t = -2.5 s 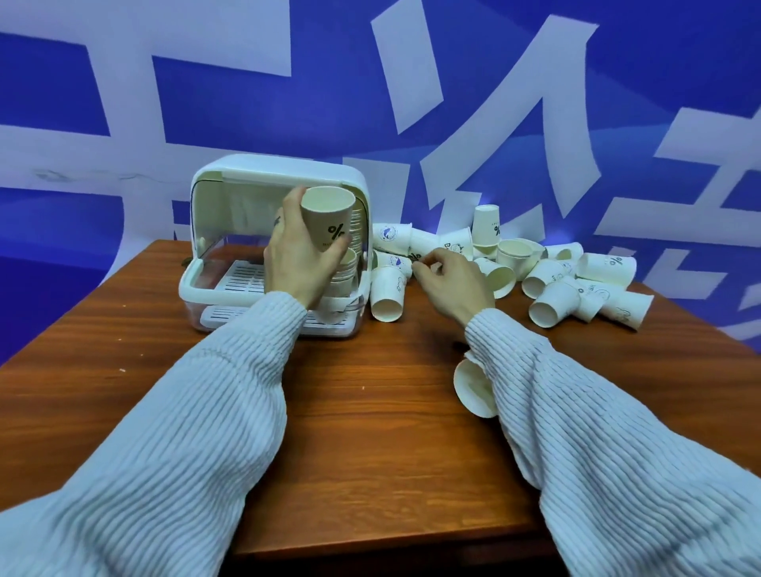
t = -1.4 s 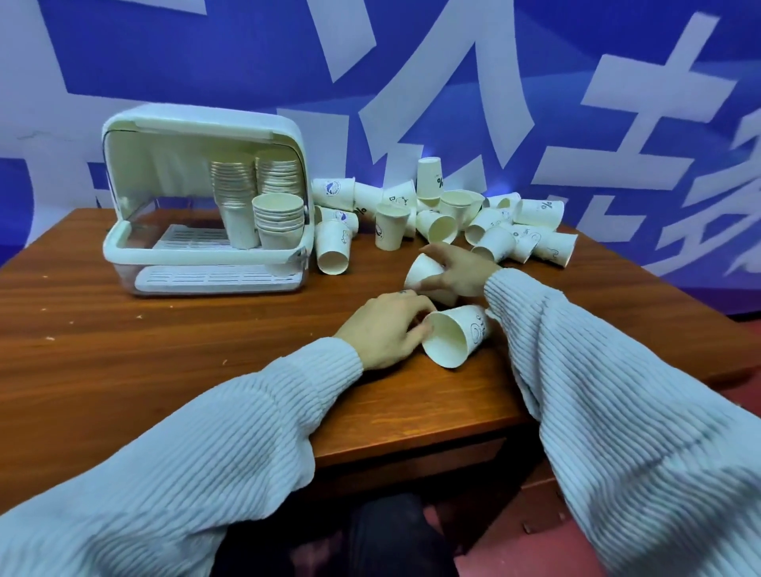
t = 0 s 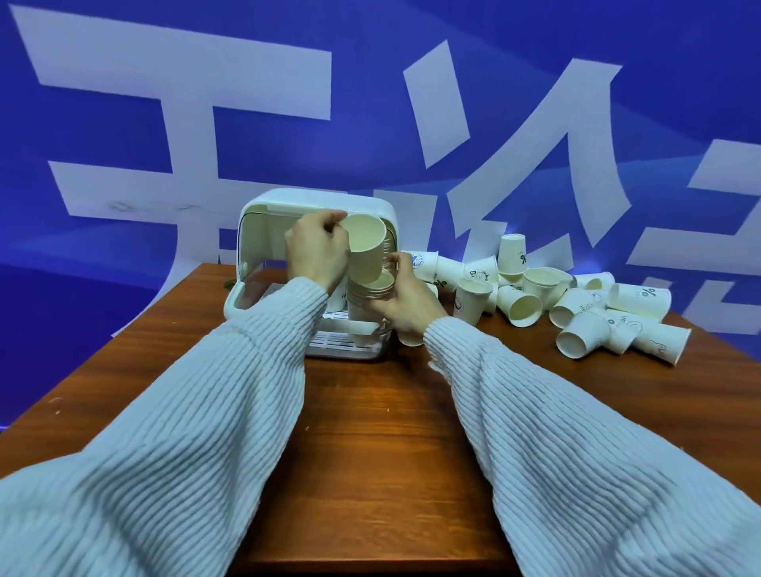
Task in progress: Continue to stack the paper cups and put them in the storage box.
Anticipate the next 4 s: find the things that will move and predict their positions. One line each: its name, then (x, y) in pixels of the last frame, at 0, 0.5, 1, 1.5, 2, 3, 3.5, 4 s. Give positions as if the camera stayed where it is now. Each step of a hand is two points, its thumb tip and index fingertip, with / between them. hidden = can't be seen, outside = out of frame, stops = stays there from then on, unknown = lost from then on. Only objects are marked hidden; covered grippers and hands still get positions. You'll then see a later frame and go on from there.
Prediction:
white paper cup with line drawing: (364, 247) (371, 276) (361, 275) (361, 275) (361, 275) hidden hidden hidden
white paper cup with rabbit drawing: (410, 331) (415, 318) (433, 305) (411, 332) (413, 329) (319, 232) (369, 270) (365, 269)
white paper cup with black print: (472, 301) (472, 301) (472, 301) (469, 308) (463, 280) (366, 274) hidden hidden
left hand: (334, 227)/(342, 215) (367, 261)/(356, 248) (414, 324)/(416, 322) (427, 320)/(411, 320) (436, 326)/(409, 304) (349, 244)/(292, 212) (388, 276)/(349, 253) (459, 357)/(462, 318)
right hand: (358, 301)/(389, 258) (414, 315)/(419, 290) (467, 314)/(468, 315) (467, 305)/(466, 299) (475, 287)/(475, 287) (382, 277)/(375, 247) (424, 294)/(417, 273) (475, 309)/(478, 301)

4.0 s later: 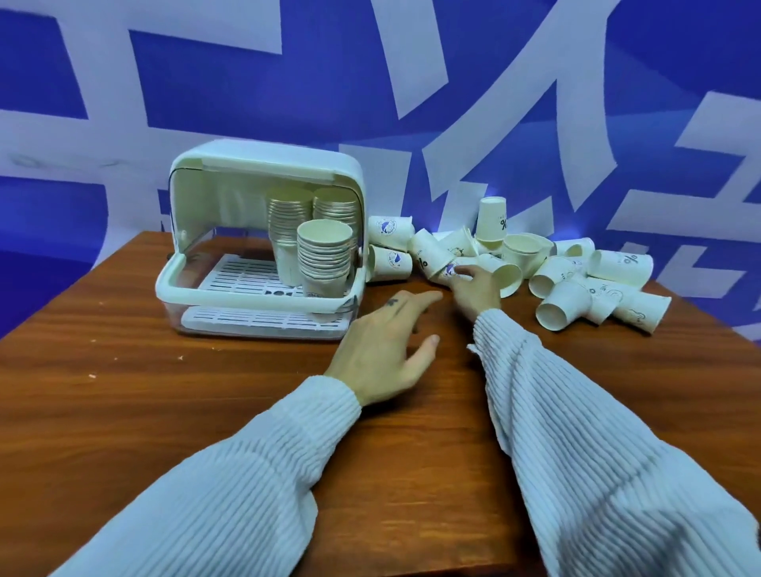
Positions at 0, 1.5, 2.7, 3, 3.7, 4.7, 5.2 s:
white paper cup with blue logo: (459, 272) (263, 222) (327, 230) (327, 230) (327, 230) (327, 230) hidden
white paper cup with percent sign: (429, 252) (339, 184) hidden hidden hidden hidden hidden
white paper cup with blue logo: (389, 264) (389, 264) hidden hidden (382, 262) (363, 288) (255, 241)
white paper cup with round logo: hidden hidden hidden hidden hidden (408, 284) (330, 195)
left hand: (433, 337)/(437, 293) (294, 227)/(230, 207) (337, 268)/(287, 199) (343, 271)/(287, 205) (349, 290)/(317, 231) (391, 298)/(349, 229) (285, 230)/(213, 200)
right hand: (452, 280)/(455, 271) (380, 165)/(375, 164) (363, 248)/(355, 242) (357, 269)/(351, 253) (371, 273)/(378, 259) (407, 282)/(422, 279) (363, 203)/(351, 186)

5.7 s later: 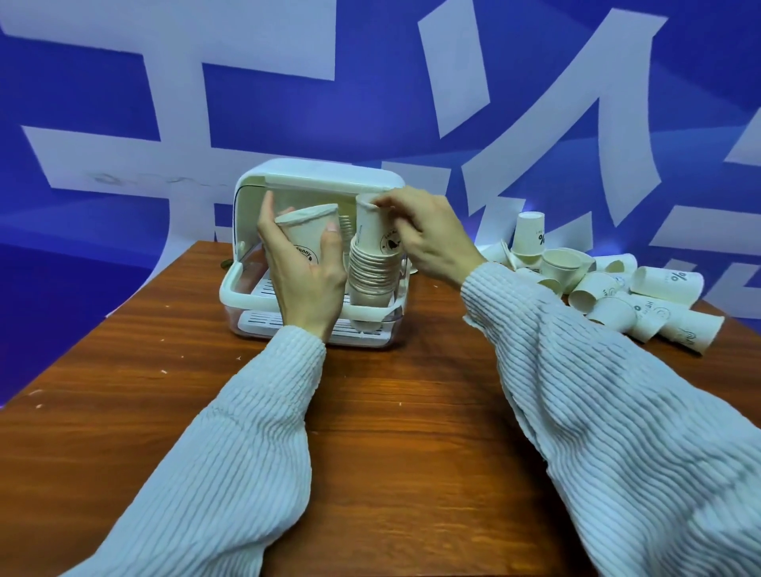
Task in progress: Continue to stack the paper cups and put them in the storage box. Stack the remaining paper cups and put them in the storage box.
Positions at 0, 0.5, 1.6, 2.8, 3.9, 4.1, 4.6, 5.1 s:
white paper cup with blue logo: (309, 234) (355, 193) (371, 239) hidden hidden hidden hidden hidden
plain white paper cup: (611, 315) (611, 315) (611, 315) (611, 315) (611, 315) (615, 313) (569, 331) (558, 334)
white paper cup with percent sign: (648, 321) (648, 321) (648, 321) (648, 321) (648, 321) (648, 321) (648, 321) (623, 309)
left hand: (333, 224)/(271, 195) (375, 183)/(339, 161) (398, 258)/(367, 211) (309, 234)/(270, 190) (556, 341)/(544, 309) (574, 359)/(558, 304) (588, 366)/(554, 293) (572, 350)/(546, 290)
right hand: (403, 219)/(376, 206) (363, 279)/(365, 241) (363, 298)/(396, 241) (367, 294)/(391, 250) (592, 329)/(599, 299) (582, 317)/(598, 308) (580, 333)/(575, 315) (613, 330)/(631, 291)

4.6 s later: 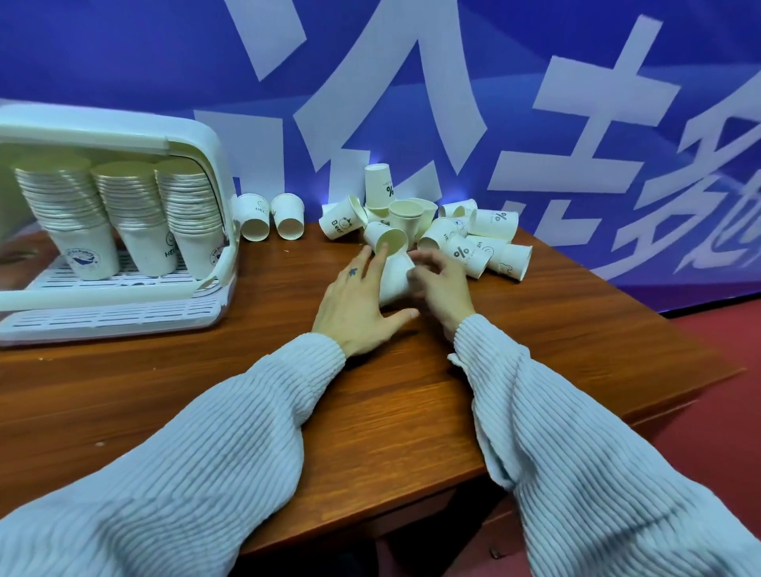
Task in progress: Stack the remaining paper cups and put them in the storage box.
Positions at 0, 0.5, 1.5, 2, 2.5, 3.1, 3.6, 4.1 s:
plain white paper cup: (396, 277) (387, 282) (227, 221) (4, 224) (57, 215) (159, 248) (155, 245) (150, 241)
white paper cup with percent sign: (468, 256) (455, 250) (297, 205) (133, 249) (145, 271) hidden hidden hidden
left hand: (415, 307)/(382, 242) (404, 295)/(375, 240) (240, 196)/(196, 171) (33, 212)/outside (89, 207)/(20, 175) (199, 245)/(139, 235) (241, 232)/(232, 226) (238, 237)/(231, 230)
right hand: (412, 278)/(406, 261) (450, 271)/(463, 233) (311, 214)/(311, 213) (151, 250)/(162, 251) (163, 261)/(163, 235) (232, 260)/(230, 245) (260, 231)/(262, 208) (253, 227)/(269, 210)

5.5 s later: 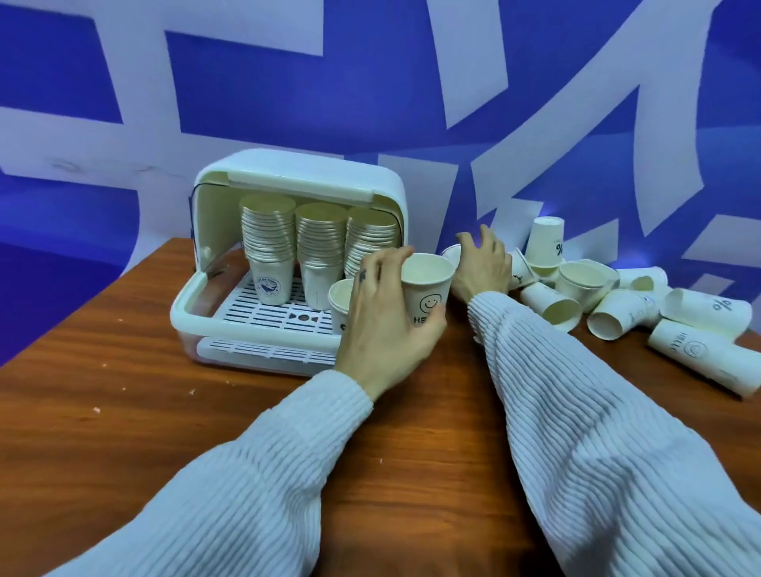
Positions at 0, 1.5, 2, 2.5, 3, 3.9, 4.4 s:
white paper cup with smiley face: (426, 288) (290, 253) (369, 267) (366, 290) (360, 291) stops
white paper cup with small print: (453, 259) (353, 302) hidden hidden hidden hidden hidden
white paper cup: (551, 306) (551, 306) (551, 306) (551, 306) (551, 306) (503, 368) (476, 367)
white paper cup with black lettering: (518, 270) (518, 270) (518, 270) (518, 270) (518, 270) (518, 270) (529, 300)
left hand: (437, 308)/(411, 251) (315, 265)/(269, 217) (380, 274)/(367, 217) (377, 306)/(370, 283) (487, 354)/(479, 291) (512, 408)/(497, 316) (497, 390)/(468, 308)
right hand: (444, 265)/(460, 246) (331, 315)/(353, 263) (333, 321)/(367, 269) (360, 335)/(392, 251) (466, 343)/(475, 289) (528, 365)/(532, 346) (533, 307)/(530, 290)

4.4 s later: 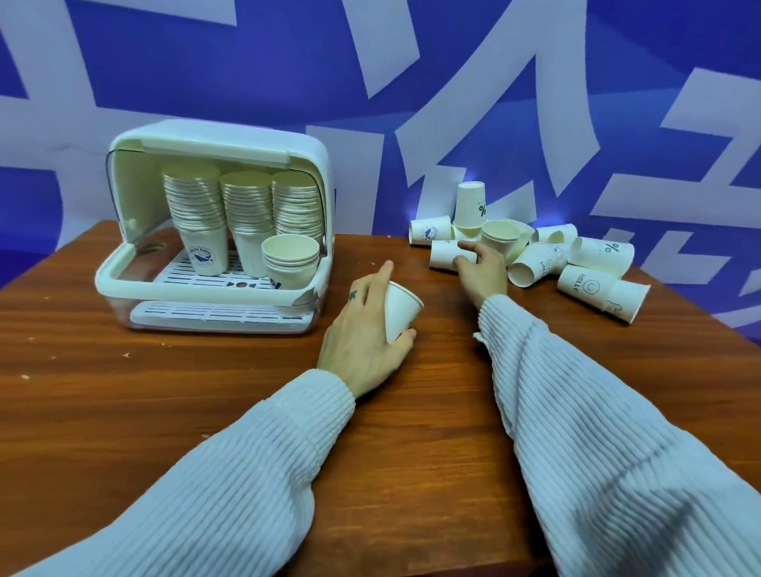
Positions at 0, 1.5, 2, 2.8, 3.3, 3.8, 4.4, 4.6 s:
white paper cup: (397, 310) (200, 203) (238, 198) (275, 228) (292, 242) stops
white paper cup with black lettering: (452, 255) (288, 213) (291, 248) hidden hidden hidden hidden hidden
white HELLO smiley paper cup: (585, 284) (585, 284) (585, 284) (585, 284) (585, 284) (585, 284) (464, 318) (461, 319)
white paper cup with cartoon drawing: (627, 300) (627, 300) (627, 300) (627, 300) (627, 300) (627, 304) (541, 331) (534, 331)
left hand: (415, 328)/(386, 258) (227, 182)/(151, 158) (267, 196)/(198, 170) (332, 249)/(310, 217) (531, 306)/(522, 269) (554, 342)/(553, 300) (510, 357)/(510, 294) (509, 363)/(507, 297)
right hand: (454, 260)/(453, 246) (317, 226)/(291, 191) (311, 264)/(331, 225) (357, 248)/(368, 226) (592, 294)/(605, 277) (637, 317)/(654, 305) (568, 333)/(564, 317) (560, 328)/(556, 312)

